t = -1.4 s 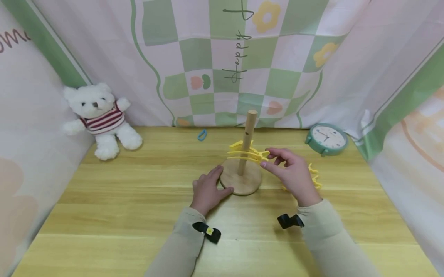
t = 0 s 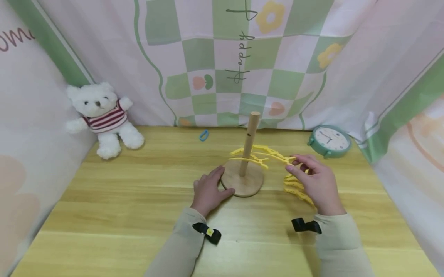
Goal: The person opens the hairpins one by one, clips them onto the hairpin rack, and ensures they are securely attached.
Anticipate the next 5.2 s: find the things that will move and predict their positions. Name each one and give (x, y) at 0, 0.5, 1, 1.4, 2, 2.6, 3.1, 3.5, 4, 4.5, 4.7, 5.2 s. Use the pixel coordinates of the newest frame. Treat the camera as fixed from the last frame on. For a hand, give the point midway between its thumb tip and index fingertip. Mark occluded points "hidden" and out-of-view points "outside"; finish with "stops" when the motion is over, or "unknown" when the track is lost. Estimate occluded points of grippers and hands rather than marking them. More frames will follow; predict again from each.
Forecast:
yellow hair clip: (273, 153) (290, 155) (305, 161) (309, 162) (315, 162) (324, 164) (324, 165) stops
right hand: (296, 162) (315, 160) (329, 165) (333, 165) (339, 165) (347, 170) (347, 170) (337, 164) (319, 160) (290, 162) (281, 163) (270, 164)

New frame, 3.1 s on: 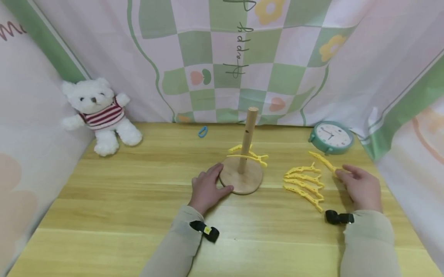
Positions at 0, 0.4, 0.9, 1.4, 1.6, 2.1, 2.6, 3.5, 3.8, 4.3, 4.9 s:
yellow hair clip: (249, 155) (249, 155) (249, 155) (249, 155) (249, 155) (250, 155) (255, 155) (293, 154) (300, 153) (320, 158) (332, 162)
right hand: (349, 168) (339, 161) (320, 157) (291, 160) (281, 161) (270, 161) (277, 162) (318, 161) (326, 159) (346, 162) (358, 167)

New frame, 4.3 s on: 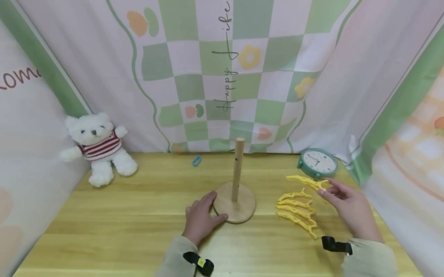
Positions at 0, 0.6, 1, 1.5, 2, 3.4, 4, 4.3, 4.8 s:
yellow hair clip: (307, 181) (320, 184) (326, 187) (328, 187) (334, 188) (331, 191) (331, 191) (331, 191) (337, 186)
right hand: (331, 184) (343, 188) (350, 192) (353, 194) (360, 196) (353, 197) (354, 198) (353, 199) (357, 199)

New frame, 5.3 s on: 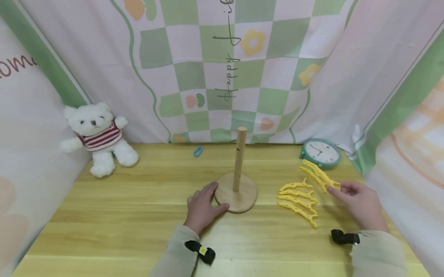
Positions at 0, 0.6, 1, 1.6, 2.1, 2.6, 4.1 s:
yellow hair clip: (321, 174) (288, 178) (277, 180) (258, 183) (248, 185) (244, 185) (243, 186)
right hand: (340, 187) (308, 189) (298, 192) (279, 195) (268, 196) (265, 195) (294, 185)

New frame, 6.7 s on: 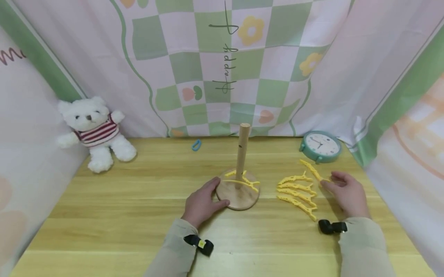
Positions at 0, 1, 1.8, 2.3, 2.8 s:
yellow hair clip: (242, 180) (242, 180) (243, 180) (289, 169) (312, 164)
right hand: (335, 175) (277, 181) (267, 187) (312, 176) (332, 172)

